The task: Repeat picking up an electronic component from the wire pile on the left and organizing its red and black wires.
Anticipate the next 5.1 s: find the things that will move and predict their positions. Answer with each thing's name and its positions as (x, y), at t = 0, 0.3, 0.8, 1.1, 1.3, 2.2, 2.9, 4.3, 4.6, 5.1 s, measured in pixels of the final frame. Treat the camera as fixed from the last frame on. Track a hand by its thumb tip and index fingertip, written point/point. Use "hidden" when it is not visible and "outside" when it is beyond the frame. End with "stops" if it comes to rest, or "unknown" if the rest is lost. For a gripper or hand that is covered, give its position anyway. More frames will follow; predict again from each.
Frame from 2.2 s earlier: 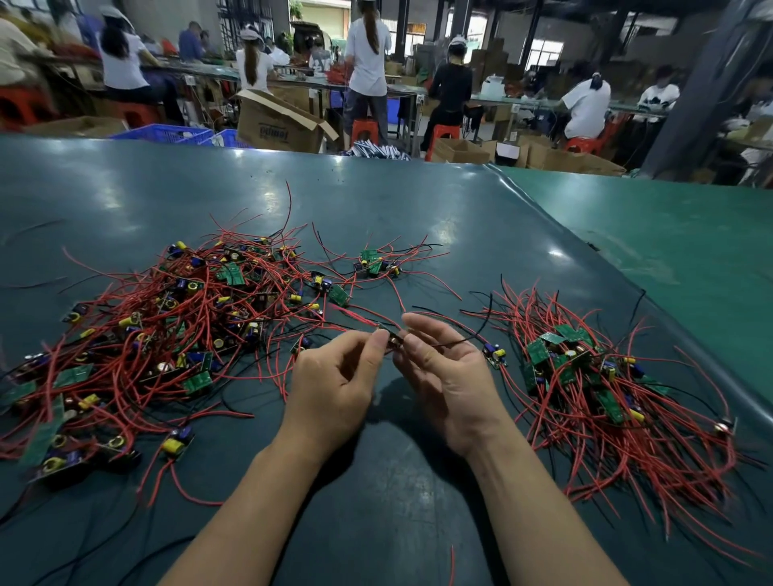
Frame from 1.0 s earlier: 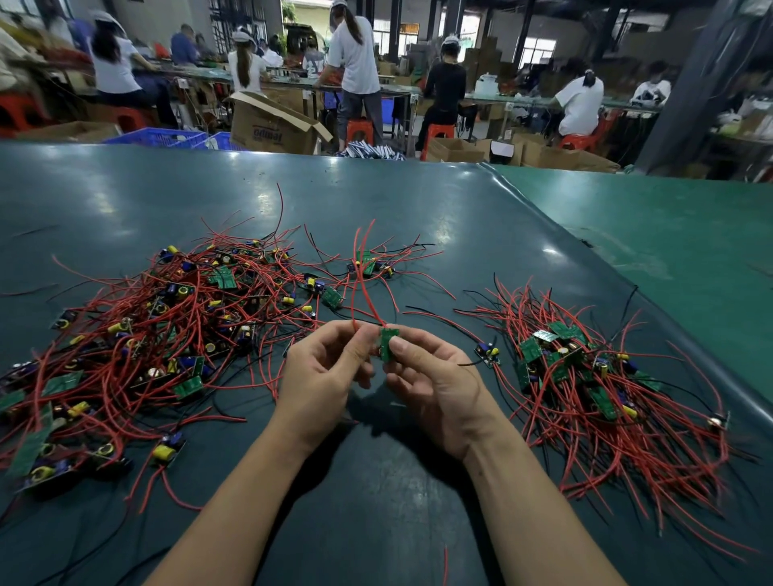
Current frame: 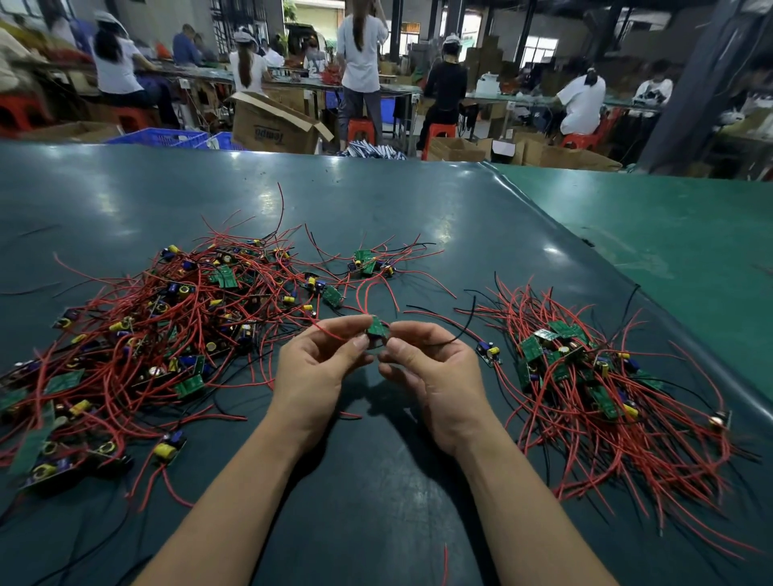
small circuit board with red and black wires: (377, 332) (378, 338) (394, 348) (383, 334) (365, 325) (388, 343) (380, 344) (332, 347) (339, 351) (353, 336)
left hand: (368, 341)/(371, 323) (365, 324)/(371, 334) (388, 346)/(395, 336) (370, 328)/(372, 332) (354, 316)/(350, 315) (386, 341)/(385, 336) (386, 336)/(380, 336) (334, 346)/(340, 316) (340, 366)/(346, 323) (360, 345)/(359, 327)
right hand: (383, 349)/(389, 327) (377, 342)/(378, 327) (389, 330)/(379, 328) (396, 326)/(389, 323) (401, 325)/(394, 331) (389, 336)/(382, 336) (413, 321)/(405, 329) (376, 366)/(352, 330) (363, 369)/(343, 358) (371, 358)/(372, 328)

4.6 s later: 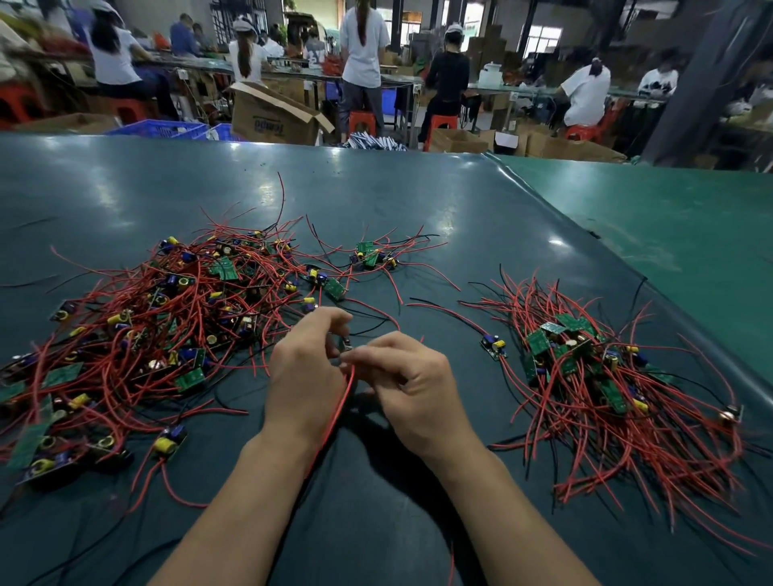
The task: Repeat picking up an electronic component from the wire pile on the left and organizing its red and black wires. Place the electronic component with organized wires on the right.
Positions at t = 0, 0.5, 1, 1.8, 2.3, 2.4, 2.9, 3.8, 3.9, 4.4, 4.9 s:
small circuit board with red and black wires: (342, 344) (356, 329) (391, 338) (354, 310) (399, 321) (428, 310) (559, 334) stops
small circuit board with red and black wires: hidden hidden hidden hidden hidden hidden hidden (306, 336) (304, 338) (399, 327) (423, 341)
left hand: (343, 360)/(348, 316) (363, 338)/(362, 320) (385, 350)/(386, 327) (356, 322)/(348, 300) (373, 335)/(373, 320) (347, 317)/(346, 309) (282, 321)/(251, 296) (319, 330)/(301, 328) (317, 340)/(297, 335) (381, 336)/(376, 331) (360, 332)/(358, 333)
right hand: (366, 363)/(346, 351) (375, 351)/(376, 321) (402, 318)/(401, 330) (517, 303)/(483, 309) (405, 310)/(408, 336) (435, 300)/(433, 324) (515, 319)/(497, 318) (450, 323)/(438, 325) (448, 323)/(436, 325) (380, 328)/(376, 304) (419, 318)/(425, 315)

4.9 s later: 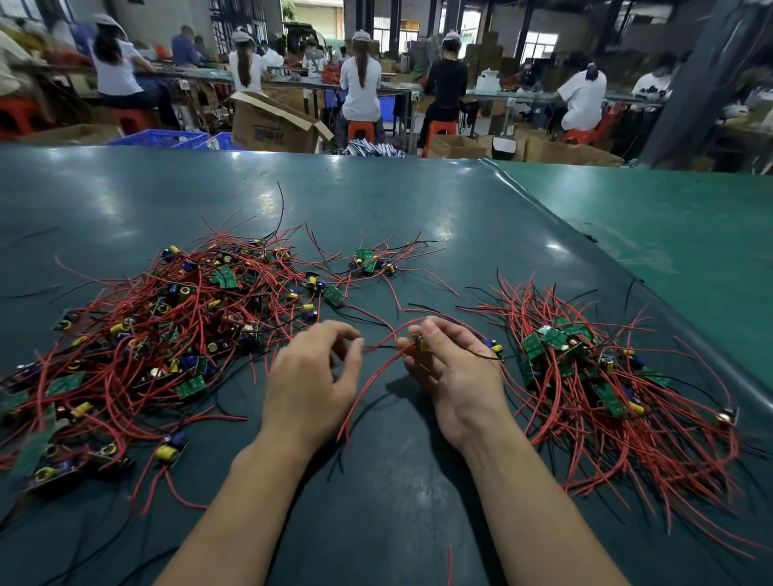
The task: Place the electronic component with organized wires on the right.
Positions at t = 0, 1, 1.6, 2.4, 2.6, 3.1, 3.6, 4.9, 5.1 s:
small circuit board with red and black wires: (420, 347) (384, 339) (380, 342) (378, 350) (378, 350) (382, 357) (353, 331) (353, 337) (371, 343)
left hand: (358, 338)/(356, 340) (385, 361)/(386, 351) (387, 352)/(383, 342) (378, 351)/(381, 351) (383, 354)/(381, 356) (391, 362)/(385, 364) (354, 333)/(356, 332) (369, 331)/(361, 310) (386, 342)/(377, 321)
right hand: (416, 324)/(422, 321) (392, 324)/(394, 341) (394, 334)/(388, 343) (407, 324)/(399, 329) (426, 319)/(420, 324) (461, 324)/(465, 315) (457, 321)/(458, 315) (375, 339)/(368, 322) (393, 324)/(384, 331)

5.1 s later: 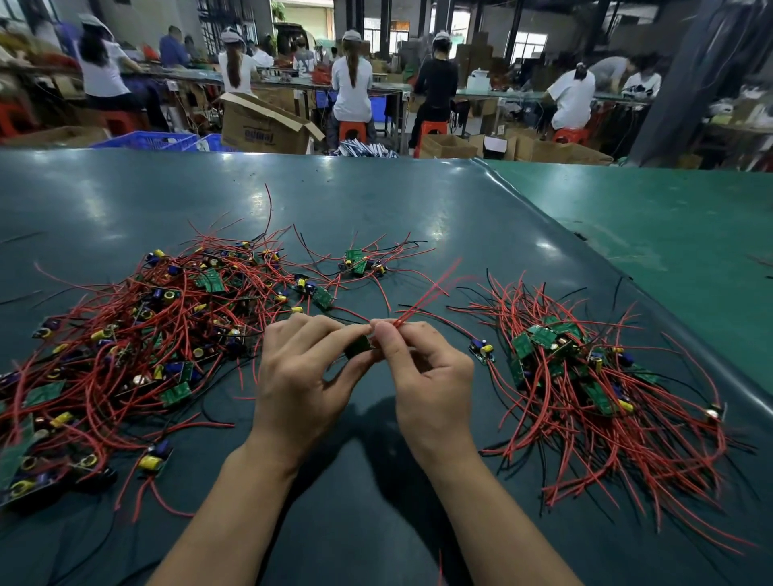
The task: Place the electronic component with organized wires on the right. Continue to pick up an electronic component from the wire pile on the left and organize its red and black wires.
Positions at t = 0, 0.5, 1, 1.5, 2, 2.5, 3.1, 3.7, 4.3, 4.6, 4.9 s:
small circuit board with red and black wires: (359, 346) (370, 359) (323, 328) (401, 334) (545, 326) (542, 336) stops
small circuit board with red and black wires: hidden hidden hidden hidden hidden (265, 349) (319, 343) (385, 335) (380, 350) (373, 349) (379, 351)
left hand: (375, 344)/(366, 323) (390, 357)/(375, 350) (346, 328)/(328, 310) (359, 352)/(364, 333) (257, 319)/(256, 319) (274, 333)/(269, 333) (403, 360)/(402, 352) (370, 334)/(380, 351) (388, 362)/(381, 343) (377, 358)/(373, 356) (378, 358)/(379, 350)
right hand: (381, 326)/(373, 333) (479, 305)/(460, 311) (472, 302)/(453, 325) (379, 333)/(370, 366) (519, 305)/(493, 315) (444, 318)/(420, 339) (365, 366)/(352, 338) (391, 321)/(388, 329) (384, 328)/(368, 338) (420, 319)/(410, 322) (438, 307)/(429, 329)

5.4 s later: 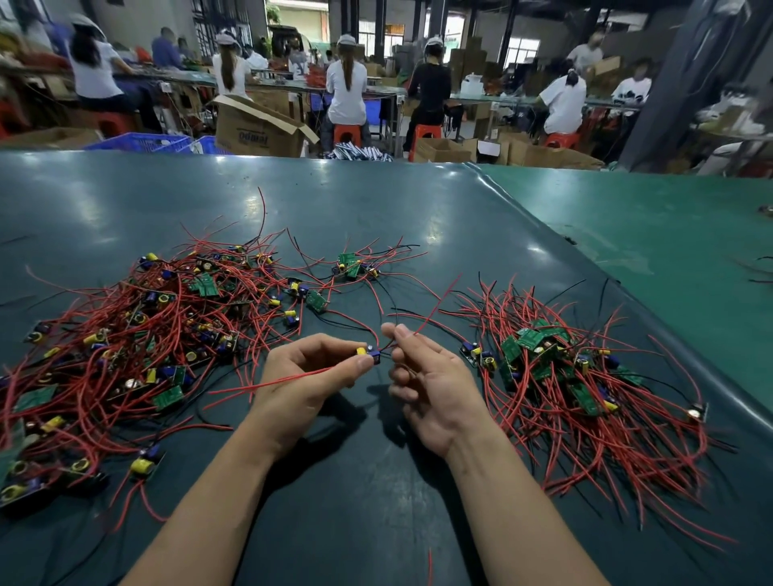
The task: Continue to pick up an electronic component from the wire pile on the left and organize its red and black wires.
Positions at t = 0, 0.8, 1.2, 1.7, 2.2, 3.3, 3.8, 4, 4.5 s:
small circuit board with red and black wires: (368, 354) (373, 358) (377, 365) (375, 364) (362, 350) (356, 392) (351, 370) (381, 339) (494, 315)
left hand: (371, 366)/(369, 353) (371, 369)/(371, 356) (371, 373)/(373, 362) (371, 374)/(374, 362) (358, 356)/(360, 343) (380, 367)/(373, 394) (352, 336)/(367, 366) (356, 349)/(374, 342) (290, 313)/(317, 329)
right hand: (389, 330)/(376, 334) (394, 329)/(375, 345) (435, 323)/(417, 335) (458, 322)/(447, 327) (458, 322)/(446, 326) (410, 320)/(397, 331) (328, 381)/(339, 413) (362, 342)/(362, 371) (473, 301)/(462, 333)

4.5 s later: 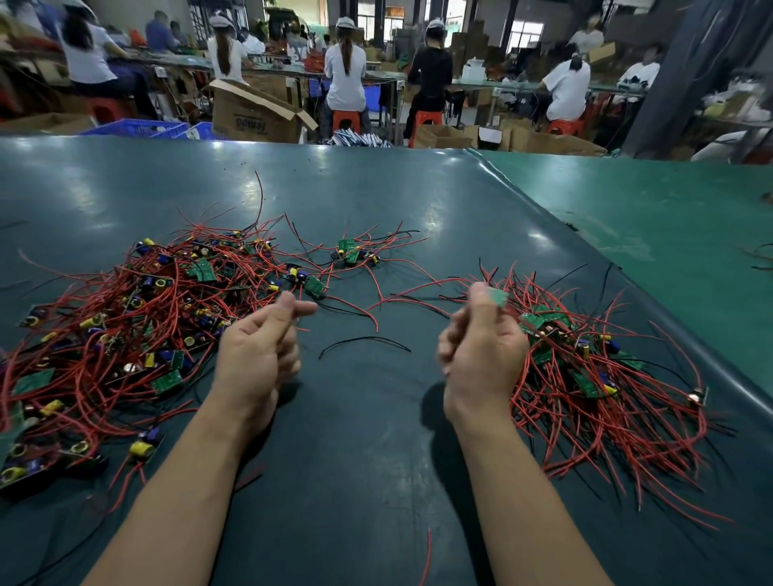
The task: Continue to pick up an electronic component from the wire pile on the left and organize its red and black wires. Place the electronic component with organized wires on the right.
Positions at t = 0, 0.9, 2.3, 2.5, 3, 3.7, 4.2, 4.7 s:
small circuit board with red and black wires: hidden hidden (372, 341) (356, 333) (363, 338) (358, 333) (359, 332) (309, 308)
left hand: (289, 296)/(316, 312) (238, 331)/(232, 327) (374, 353)/(379, 324) (347, 323)/(351, 313) (356, 329)/(350, 328) (369, 348)/(363, 322) (370, 348)/(364, 323) (318, 312)/(309, 298)
right hand: (474, 284)/(463, 315) (418, 304)/(401, 316) (367, 335)/(367, 328) (385, 318)/(381, 323) (397, 308)/(384, 317) (371, 324)/(362, 340) (430, 303)/(417, 309) (490, 302)/(469, 310)

